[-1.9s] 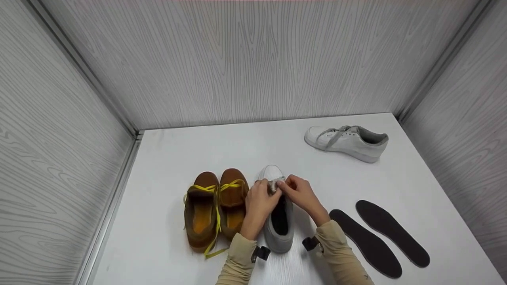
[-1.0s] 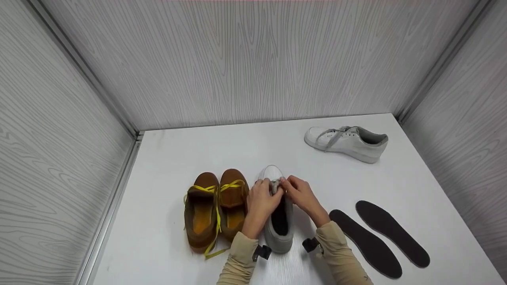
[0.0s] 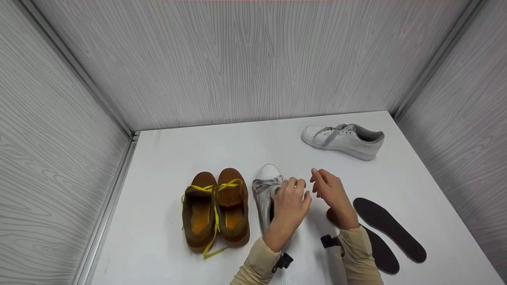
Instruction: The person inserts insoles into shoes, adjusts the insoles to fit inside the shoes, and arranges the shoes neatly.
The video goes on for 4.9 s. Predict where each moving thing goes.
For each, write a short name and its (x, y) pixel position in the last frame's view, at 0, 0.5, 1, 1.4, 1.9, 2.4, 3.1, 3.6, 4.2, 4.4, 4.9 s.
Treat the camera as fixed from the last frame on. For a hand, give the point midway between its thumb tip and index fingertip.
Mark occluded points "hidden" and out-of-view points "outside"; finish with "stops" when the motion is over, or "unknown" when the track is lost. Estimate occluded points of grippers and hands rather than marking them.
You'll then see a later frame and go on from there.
dark insole: (375, 247) (375, 247) (375, 247) (360, 233) (356, 233) (355, 233) (355, 225) (353, 227) (348, 229) (343, 229) (337, 220)
left hand: (301, 185) (324, 207) (338, 219) (332, 221) (336, 217) (336, 220) (333, 208) (330, 212) (319, 218) (314, 217) (310, 227)
right hand: (308, 172) (338, 190) (351, 224) (351, 231) (353, 230) (352, 228) (353, 225) (353, 225) (354, 228) (359, 222) (358, 201)

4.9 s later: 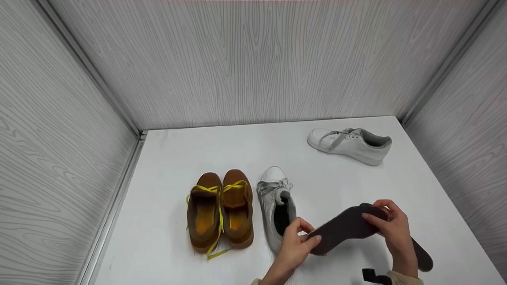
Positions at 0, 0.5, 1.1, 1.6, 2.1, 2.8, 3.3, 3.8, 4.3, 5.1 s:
dark insole: (346, 226) (338, 225) (322, 222) (318, 214) (319, 211) (305, 217) (302, 236) (300, 241) (298, 252) (292, 247)
left hand: (314, 232) (317, 250) (314, 251) (310, 246) (308, 236) (275, 192) (276, 191) (276, 196) stops
right hand: (363, 207) (348, 189) (319, 183) (312, 191) (314, 186) (299, 191) (290, 208) (287, 221) (285, 237) (277, 230)

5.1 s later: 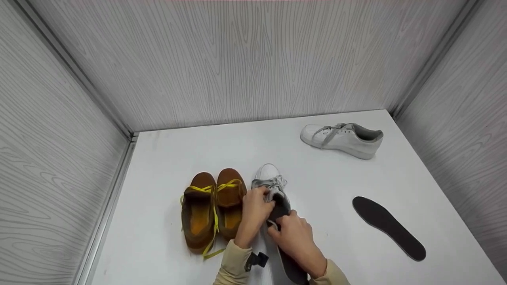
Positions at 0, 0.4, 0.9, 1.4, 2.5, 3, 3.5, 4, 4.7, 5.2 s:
dark insole: (288, 243) (285, 238) (281, 232) (280, 223) (279, 205) stops
right hand: (272, 227) (273, 220) (271, 209) (272, 221) (268, 211) (270, 224) (269, 213) (269, 211) (273, 220) (276, 221)

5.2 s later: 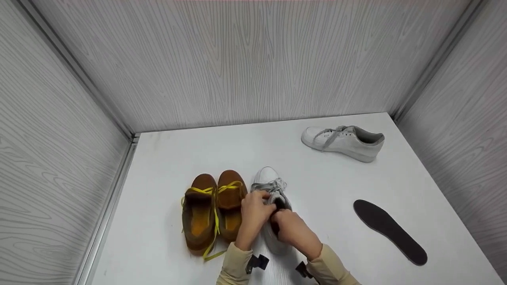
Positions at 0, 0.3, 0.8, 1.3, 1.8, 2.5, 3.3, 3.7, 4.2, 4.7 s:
white sneaker: (273, 209) (273, 209) (273, 210) (273, 209) (274, 210) (273, 209) (267, 202) (265, 200) (264, 200) (260, 198)
dark insole: (277, 210) (277, 212) (277, 211) (277, 211) (279, 221) (281, 221) (273, 213) (270, 211) (271, 216) (269, 208)
left hand: (270, 197) (269, 197) (269, 197) (270, 197) (270, 197) (267, 200) (260, 192) (257, 190) (266, 180) (290, 164)
right hand: (277, 224) (278, 226) (276, 222) (275, 220) (285, 200) (283, 208) (277, 201) (273, 199) (272, 196) (292, 178)

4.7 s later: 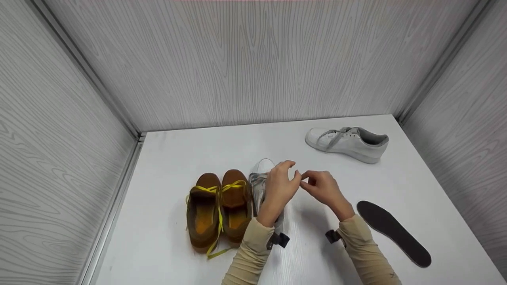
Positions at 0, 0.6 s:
left hand: (294, 164) (314, 156)
right hand: (296, 178) (337, 153)

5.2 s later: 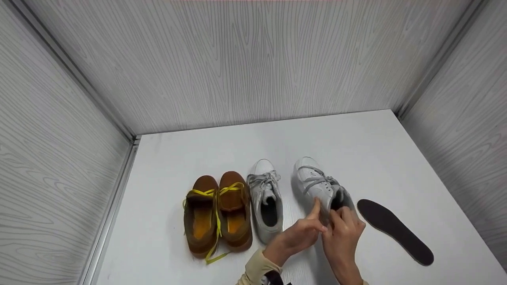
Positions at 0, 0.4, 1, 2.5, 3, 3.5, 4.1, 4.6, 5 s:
white sneaker: (324, 192) (319, 209) (316, 219) stops
left hand: (319, 208) (318, 224) (310, 231) (311, 212) (312, 209) (311, 206) stops
right hand: (325, 212) (320, 225) (310, 236) (326, 217) (328, 215) stops

